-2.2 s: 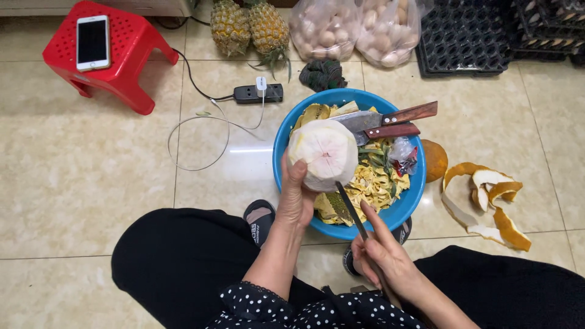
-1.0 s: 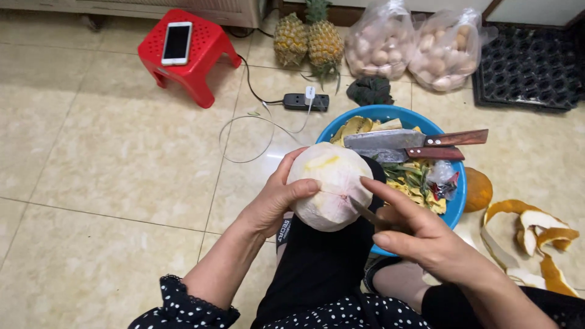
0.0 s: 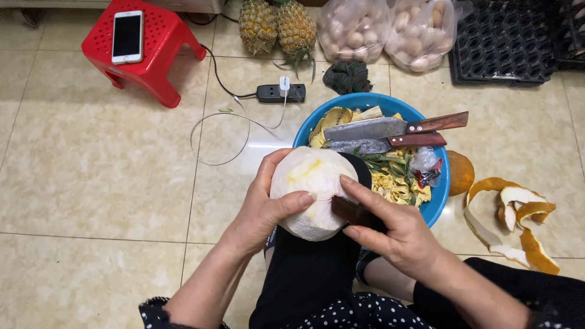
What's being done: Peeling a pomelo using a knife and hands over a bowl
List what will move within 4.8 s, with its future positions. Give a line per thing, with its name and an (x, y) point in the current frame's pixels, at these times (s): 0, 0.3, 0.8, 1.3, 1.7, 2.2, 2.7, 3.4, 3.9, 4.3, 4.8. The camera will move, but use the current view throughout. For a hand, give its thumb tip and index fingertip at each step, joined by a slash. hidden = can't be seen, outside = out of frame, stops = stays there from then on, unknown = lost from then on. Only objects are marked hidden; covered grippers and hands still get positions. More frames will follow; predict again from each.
peeled white pomelo: (313, 193) (314, 189) (321, 197) (325, 192) (319, 189) (327, 200) (325, 193) (322, 196) (322, 197) (324, 197) (314, 199)
knife with pale wooden handle: (366, 219) (374, 246) (390, 220) (387, 239) (364, 216) (424, 209) (424, 209) (403, 252) (392, 216) (380, 205) (390, 250)
left hand: (307, 201)/(296, 151) (310, 199)/(293, 151) (317, 209)/(305, 153) (318, 206)/(298, 152) (308, 213)/(286, 159) (306, 184)/(318, 153) (301, 170)/(318, 153) (305, 192)/(301, 148) (328, 224)/(311, 157) (330, 221)/(310, 159) (333, 242)/(266, 189)
right hand: (351, 235)/(345, 184) (354, 218)/(344, 180) (372, 235)/(351, 186) (375, 203)/(352, 178) (369, 223)/(347, 188) (390, 240)/(354, 184) (383, 234)/(356, 179) (363, 219)/(349, 180) (368, 233)/(346, 184) (361, 220)/(345, 180) (375, 212)/(352, 190)

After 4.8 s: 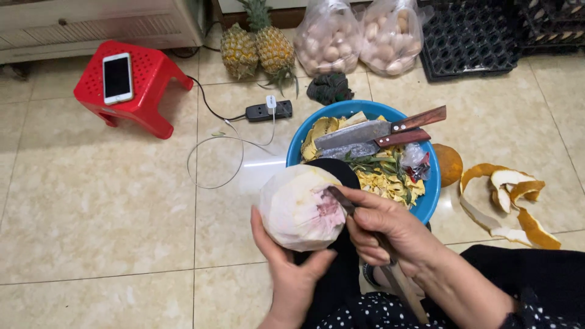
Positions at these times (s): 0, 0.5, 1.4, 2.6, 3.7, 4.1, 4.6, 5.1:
peeled white pomelo: (303, 207) (297, 213) (311, 202) (298, 205) (306, 202) (308, 200) (304, 202) (345, 77)
knife with pale wooden handle: (379, 247) (378, 236) (370, 205) (396, 204) (389, 203) (367, 192) (439, 205) (470, 277)
left hand: (325, 247)/(256, 204) (286, 229)/(278, 168) (309, 224)/(293, 163) (289, 222)/(289, 160) (294, 219)/(291, 161) (300, 222)/(293, 161) (280, 208)/(283, 164) (296, 72)/(302, 43)
right hand: (360, 212)/(337, 194) (369, 249)/(342, 202) (356, 220)/(332, 185) (365, 232)/(332, 180) (359, 231)/(326, 182) (349, 214)/(326, 182) (430, 153)/(381, 139) (506, 234)/(458, 205)

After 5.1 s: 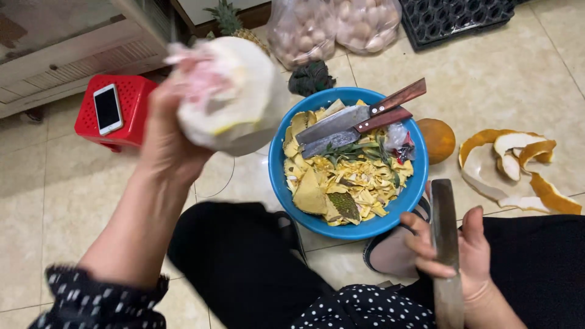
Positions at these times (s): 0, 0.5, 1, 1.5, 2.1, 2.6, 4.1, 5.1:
peeled white pomelo: (232, 95) (302, 173) (295, 170) stops
knife with pale wooden handle: (446, 260) (455, 249) (502, 229) (525, 204) (513, 208) (479, 211) (398, 204) (388, 188)
orange-skinned pomelo: (435, 141) (435, 141) (435, 141) (413, 139) (443, 118) (389, 141) (350, 220) (346, 183)
left hand: (195, 97)/(212, 61) (293, 166)/(281, 156) (353, 154)/(352, 119) (414, 170)/(433, 128) (444, 118)/(427, 99) (350, 132)/(385, 130) (319, 206)/(332, 205) (313, 180)/(286, 148)
right hand: (477, 209)/(427, 186) (479, 217)/(433, 186) (535, 202)/(495, 194) (511, 206)/(497, 172) (491, 210)/(486, 177) (474, 205)/(466, 180) (387, 201)/(391, 178) (371, 192)/(391, 163)

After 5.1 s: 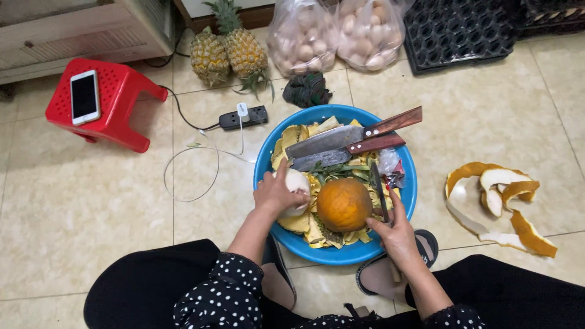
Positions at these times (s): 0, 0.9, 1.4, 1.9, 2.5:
peeled white pomelo: (290, 191) (290, 190) (279, 169) (262, 157) (258, 156)
knife with pale wooden handle: (385, 218) (398, 215) (386, 207) (390, 214) (390, 214)
left hand: (309, 199)/(284, 162) (301, 188)/(273, 167) (271, 158)/(257, 159) (248, 150)/(241, 152) (238, 153)/(239, 153)
right hand: (367, 220)/(391, 191) (383, 222)/(404, 194) (384, 219)/(389, 187) (373, 152)/(369, 126) (374, 148)/(368, 130)

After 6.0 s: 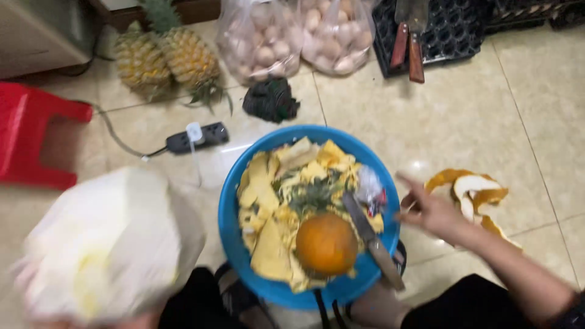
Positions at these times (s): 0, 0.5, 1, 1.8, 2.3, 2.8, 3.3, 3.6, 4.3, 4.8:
peeled white pomelo: (110, 247) (206, 270) (261, 225) stops
knife with pale wooden handle: (371, 239) (366, 216) (399, 258) (379, 253) (408, 248) (388, 251) (372, 254) (363, 246) (339, 222) (348, 221)
orange-skinned pomelo: (325, 244) (325, 244) (325, 244) (329, 235) (335, 239) (333, 231) (327, 225) (327, 229) (323, 222) (327, 223)
left hand: (41, 274)/(72, 212) (137, 278)/(189, 219) (240, 214)/(228, 202) (333, 230)/(308, 200) (310, 244)/(303, 194) (316, 229)/(302, 191) (327, 236)/(306, 191) (328, 241)/(307, 191) (335, 236)/(302, 193) (334, 235)/(305, 192)
right hand: (397, 216)/(398, 173) (368, 235)/(372, 201) (384, 249)/(396, 221) (366, 249)/(372, 235) (390, 266)/(389, 237) (376, 258)/(387, 230) (367, 266)/(370, 245) (365, 268)/(365, 246) (346, 241)/(351, 236) (348, 238)/(353, 237)

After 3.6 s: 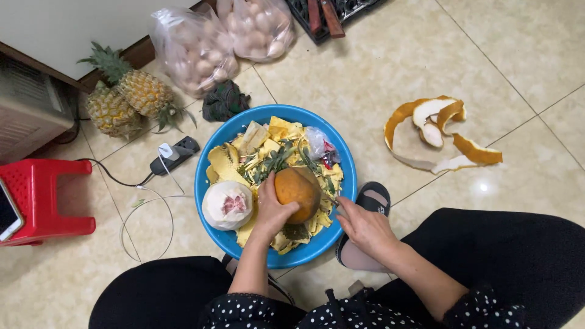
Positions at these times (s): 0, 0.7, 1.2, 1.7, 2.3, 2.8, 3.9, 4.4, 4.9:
knife with pale wooden handle: (337, 201) (315, 189) (323, 186) (324, 183) (329, 183) (322, 175) (321, 180) (324, 180) (315, 177)
orange-skinned pomelo: (296, 195) (294, 192) (297, 191) (298, 194) (304, 191) (301, 192) (305, 196) (308, 200) (308, 201)
left hand: (302, 206)/(274, 171) (309, 201)/(273, 175) (308, 200)/(274, 173) (310, 203)/(279, 173) (323, 204)/(285, 176) (314, 202)/(280, 177) (330, 206)/(286, 183) (324, 210)/(285, 186) (320, 212)/(287, 183)
right hand: (340, 218)/(337, 200) (322, 203)/(328, 197) (324, 200)/(330, 198) (330, 201)/(327, 179) (319, 200)/(325, 177) (321, 184)/(321, 171) (325, 191)/(325, 178) (325, 189)/(321, 175) (318, 188)/(319, 188)

